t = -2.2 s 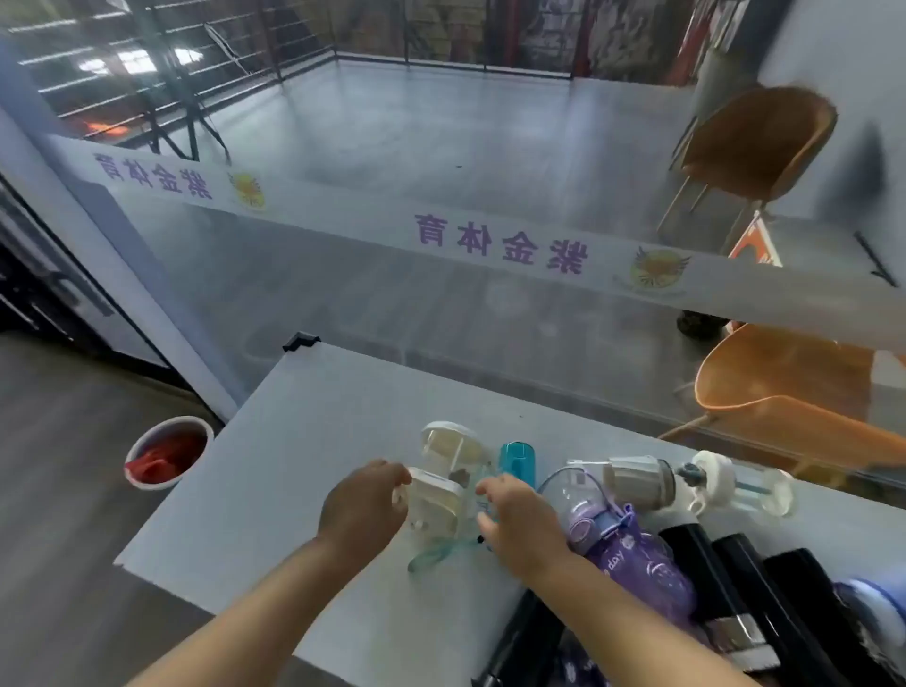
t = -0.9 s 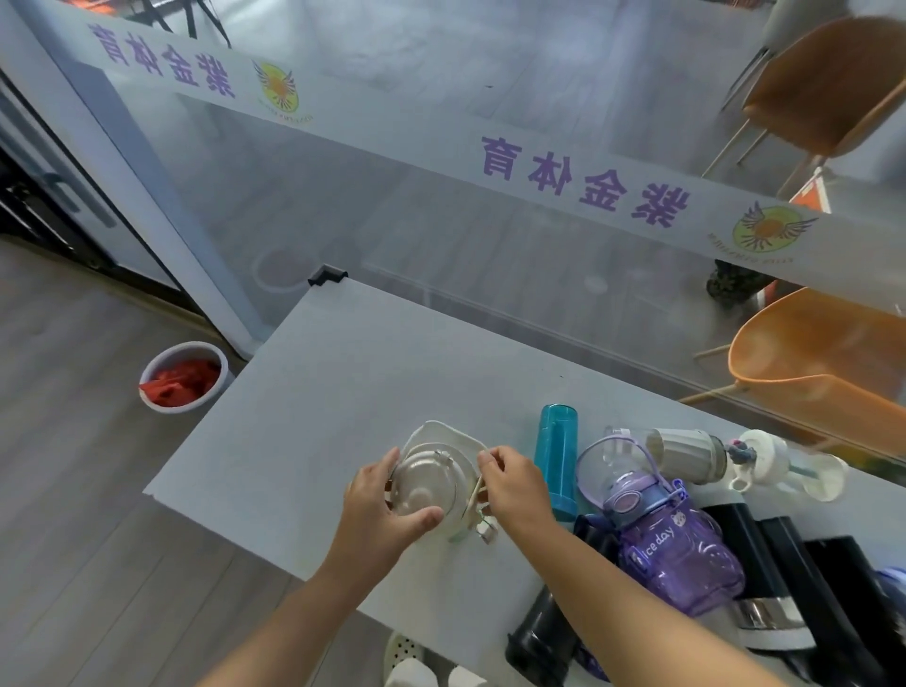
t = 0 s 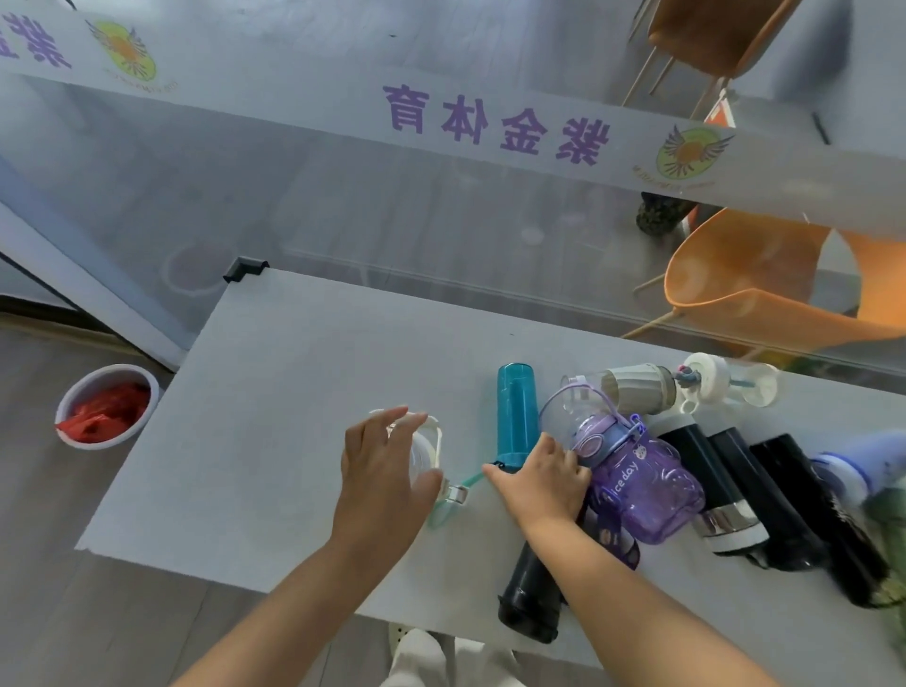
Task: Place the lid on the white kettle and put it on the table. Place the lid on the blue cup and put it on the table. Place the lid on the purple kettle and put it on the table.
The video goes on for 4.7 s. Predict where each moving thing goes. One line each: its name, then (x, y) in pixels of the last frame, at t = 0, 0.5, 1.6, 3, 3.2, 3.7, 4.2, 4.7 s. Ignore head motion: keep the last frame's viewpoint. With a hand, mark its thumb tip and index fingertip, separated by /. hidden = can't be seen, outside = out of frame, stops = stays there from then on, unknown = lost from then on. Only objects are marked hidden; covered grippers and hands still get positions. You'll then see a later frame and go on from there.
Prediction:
white translucent kettle: (415, 453) (400, 465) stops
teal blue cup: (517, 414) (504, 405) (485, 407) stops
dark teal-black bottle: (538, 581) (538, 581) (518, 544) (504, 504) (509, 508) (489, 512) stops
purple kettle with lanyard: (637, 475) (637, 475) (637, 475) (637, 475) (637, 475) (627, 484) (628, 507) (639, 503)
left hand: (435, 461)/(421, 404) (437, 456)/(432, 403) (454, 481)/(469, 426) (544, 549)/(505, 493) (543, 557)/(513, 496) (616, 519)/(612, 466) (611, 491)/(605, 442) (614, 449)/(615, 458)
right hand: (485, 458)/(539, 441) (496, 435)/(539, 400) (542, 566)/(511, 522) (538, 539)/(522, 482) (595, 493)/(585, 452) (613, 421)/(623, 415) (626, 447)/(629, 445) (668, 471)/(665, 470)

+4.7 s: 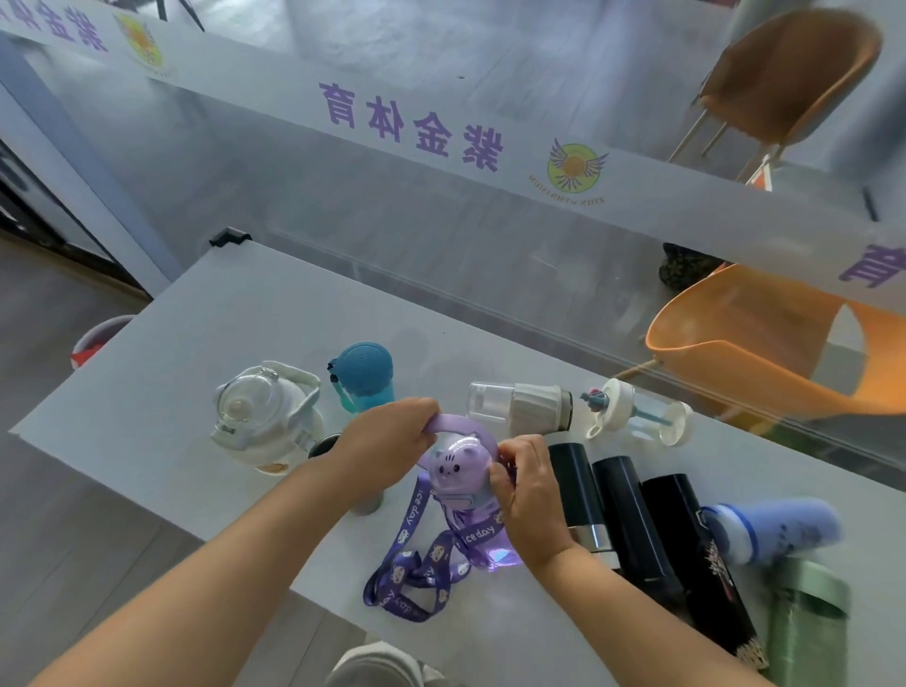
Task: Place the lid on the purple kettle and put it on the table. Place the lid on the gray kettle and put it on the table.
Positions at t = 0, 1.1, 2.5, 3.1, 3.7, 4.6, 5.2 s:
purple kettle with lanyard: (469, 489) (451, 457) (443, 452) stops
dark thermos with steel band: (580, 499) (551, 493) (621, 533) stops
clear kettle with gray sleeve and lid: (524, 408) (524, 408) (524, 408) (534, 427) (534, 428) (555, 427) (541, 437)
left hand: (434, 420)/(431, 429) (484, 417)/(488, 395) (572, 502)/(592, 465) (535, 363)/(538, 347) (524, 373)/(523, 358) (564, 447)/(560, 385) (554, 424)/(563, 372)
right hand: (491, 457)/(492, 458) (536, 548)/(578, 537) (597, 560)/(640, 483) (564, 444)/(572, 404) (559, 450)/(566, 414) (549, 457)/(553, 394) (616, 419)/(628, 368)

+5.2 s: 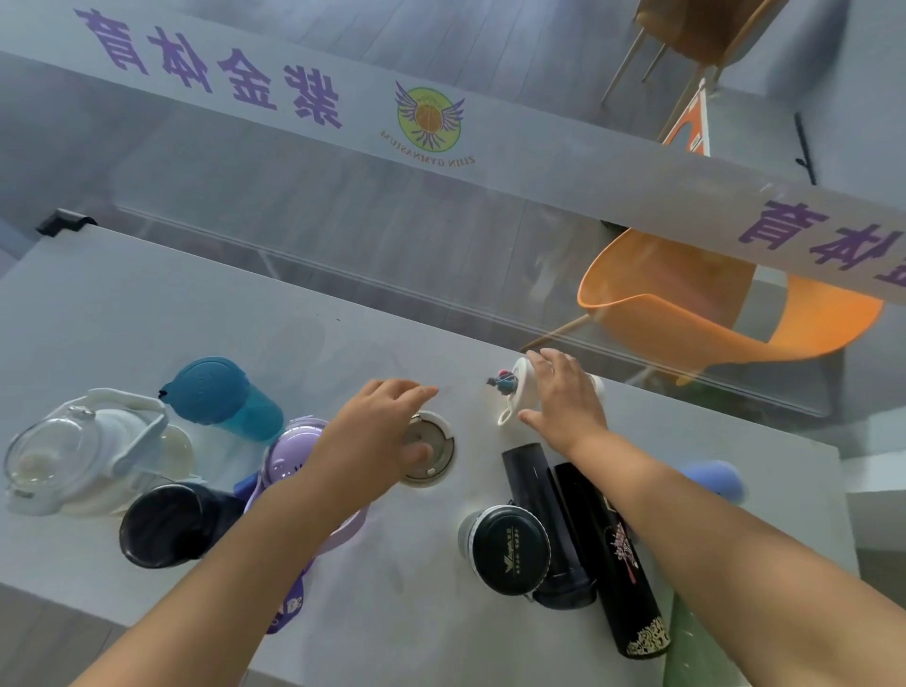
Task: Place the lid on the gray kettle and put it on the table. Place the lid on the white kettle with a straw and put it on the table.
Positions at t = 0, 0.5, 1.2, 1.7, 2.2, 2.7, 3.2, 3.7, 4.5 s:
dark thermos with steel band: (507, 548) (507, 548) (507, 548) (507, 548) (511, 555) (450, 557) (462, 574) stops
white kettle with straw: (535, 390) (509, 379) (491, 396) stops
black thermos with strap: (549, 524) (549, 524) (549, 524) (549, 524) (543, 524) (535, 524) (550, 537) (526, 506) (509, 482)
black thermos with gold pattern: (613, 559) (613, 559) (613, 559) (613, 559) (613, 559) (613, 559) (613, 559) (611, 586) (607, 628)
left hand: (430, 438)/(440, 374) (428, 391)/(433, 348) (472, 412)/(483, 377) (532, 491)/(536, 448) (528, 595)/(538, 505) (466, 591)/(465, 498) (481, 580)/(497, 507) (463, 582)/(511, 527) (503, 560)/(505, 507)
right hand: (518, 408)/(531, 350) (509, 402)/(518, 354) (490, 431)/(512, 364) (572, 570)/(580, 521) (538, 622)/(578, 560) (532, 608)/(568, 548) (530, 572)/(584, 513) (507, 554)/(549, 480) (560, 600)/(580, 559)

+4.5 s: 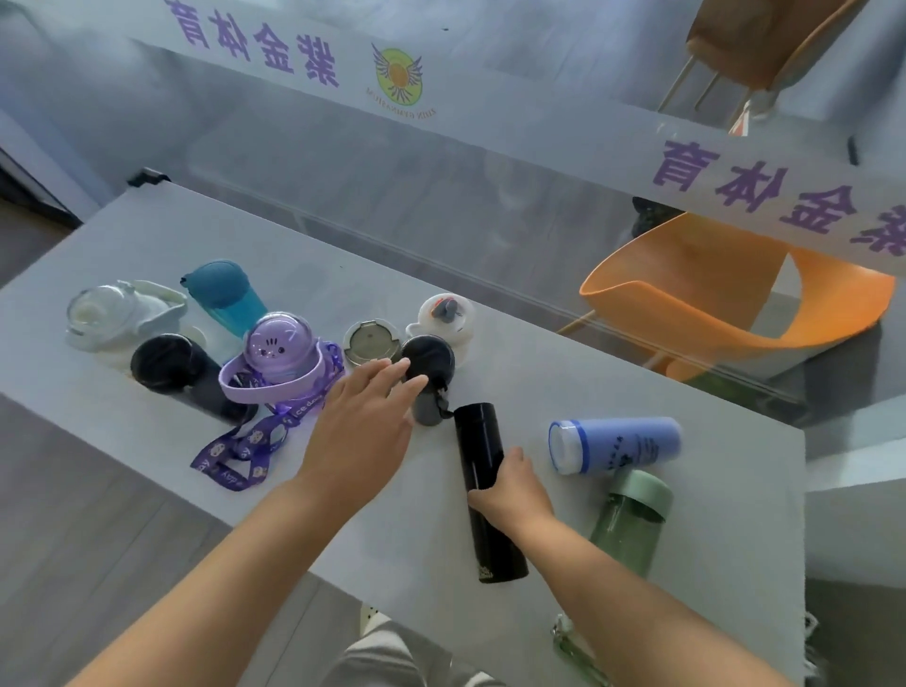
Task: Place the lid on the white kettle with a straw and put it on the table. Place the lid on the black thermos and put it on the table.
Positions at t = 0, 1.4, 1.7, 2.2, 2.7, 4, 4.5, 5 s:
black thermos with gold pattern: (490, 492) (505, 408) (497, 415) stops
light blue patterned cup: (614, 443) (614, 443) (614, 443) (621, 442) (590, 399) (607, 427) stops
green kettle with cream handle: (623, 545) (623, 545) (623, 545) (623, 545) (623, 545) (623, 545) (608, 568) (630, 574)
left hand: (400, 408)/(414, 376) (472, 446)/(505, 399) (469, 445)/(505, 403) (495, 434)/(520, 391) (555, 434)/(580, 406) (526, 598)/(570, 572) (459, 678)/(501, 633) (504, 634)/(546, 595)
right hand: (472, 492)/(500, 466) (489, 438)/(514, 392) (543, 464)/(568, 404) (591, 477)/(569, 425) (572, 425)/(612, 373) (622, 651)/(638, 603) (549, 675)/(585, 595) (580, 659)/(636, 618)

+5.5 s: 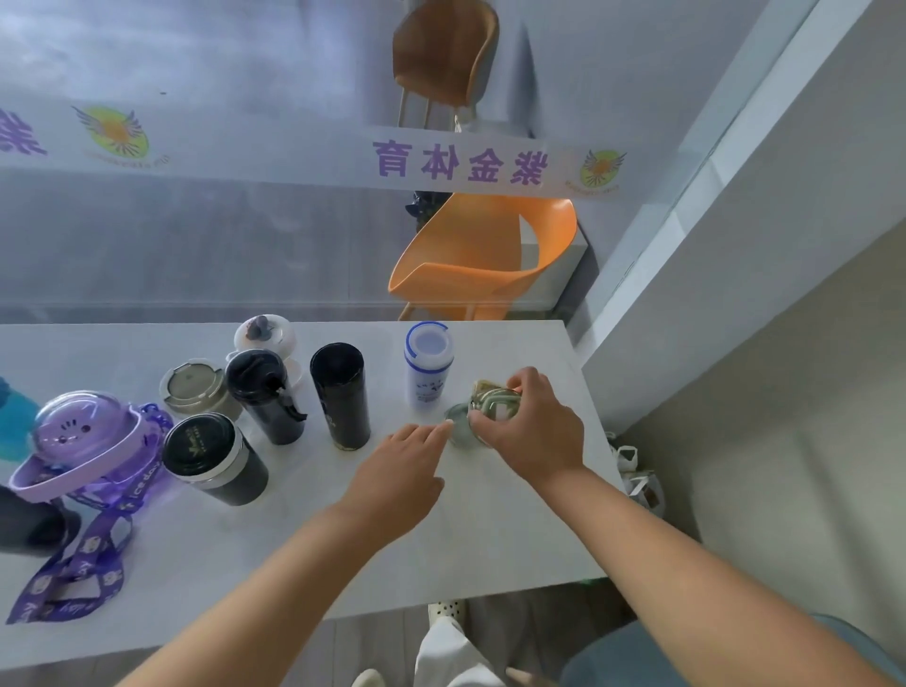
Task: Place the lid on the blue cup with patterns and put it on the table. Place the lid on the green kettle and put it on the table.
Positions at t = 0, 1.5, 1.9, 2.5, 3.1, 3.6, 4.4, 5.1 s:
black thermos with gold pattern: (341, 395) (341, 395) (341, 395) (341, 395) (341, 395) (339, 376) (475, 306) (466, 299)
light blue patterned cup: (428, 363) (442, 346) hidden hidden (416, 337) (416, 337) (431, 334) (416, 301)
green kettle with cream handle: (488, 411) (513, 348) (538, 312) (538, 312) (554, 308) stops
left hand: (446, 464)/(453, 403) (452, 358)/(453, 319) (481, 333)/(472, 293) (482, 333)/(472, 295) (333, 322)/(321, 275) (289, 336)/(287, 296) (438, 353)/(426, 298) (427, 315)/(404, 276)
right hand: (472, 410)/(511, 391) (515, 336)/(535, 295) (541, 298)/(560, 263) (544, 291)/(569, 252) (390, 322)/(395, 293) (322, 371)/(328, 322) (471, 303)/(481, 261) (462, 294)/(477, 250)

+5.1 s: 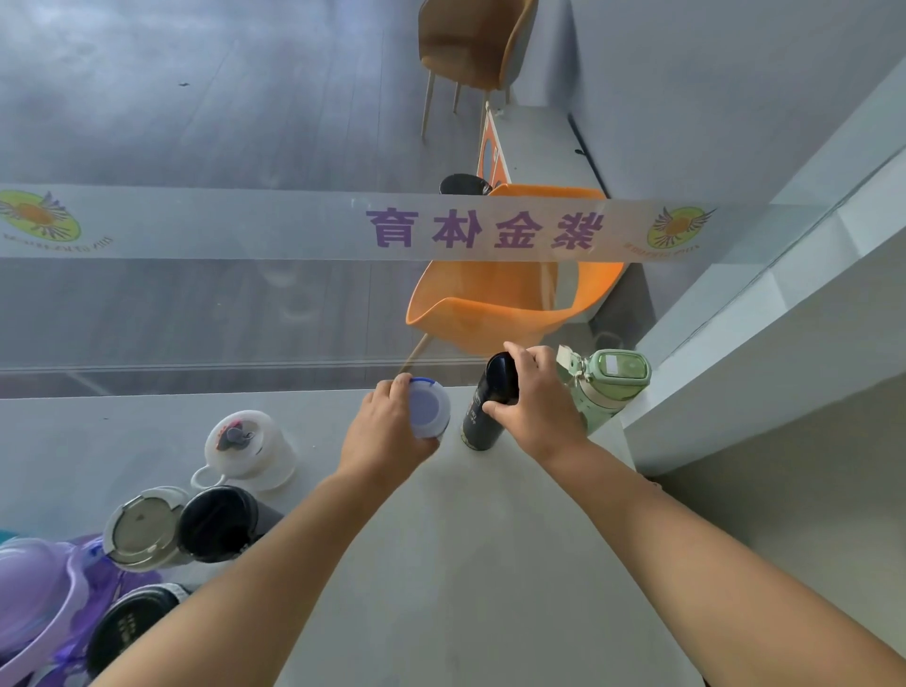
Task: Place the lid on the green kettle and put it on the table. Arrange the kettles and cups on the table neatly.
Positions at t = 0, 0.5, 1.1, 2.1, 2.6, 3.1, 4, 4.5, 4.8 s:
purple kettle with lanyard: (40, 602) (40, 602) (40, 602) (40, 602) (40, 602) (40, 602) (40, 602) (40, 602) (63, 580)
white kettle with straw: (248, 449) (248, 449) (248, 449) (235, 446) (253, 442) (222, 426) stops
black thermos with strap: (226, 524) (226, 524) (226, 524) (250, 472) (298, 412) (287, 409) (277, 411) (277, 431) (277, 431)
black thermos with gold pattern: (490, 401) (489, 397) (459, 411) stops
left hand: (439, 429)/(411, 373) (431, 417)/(398, 364) (362, 410)/(330, 344) (185, 479)/(185, 433) (229, 462)/(224, 420) (205, 435)/(183, 415) (165, 433)/(135, 372) (12, 561)/(0, 510) outside
right hand: (485, 402)/(506, 342) (482, 399)/(505, 339) (432, 392)/(452, 330) (220, 508)/(250, 431) (287, 434)/(301, 366) (275, 429)/(293, 364) (275, 434)/(293, 358) (127, 597)/(132, 525) (96, 613)/(103, 550)

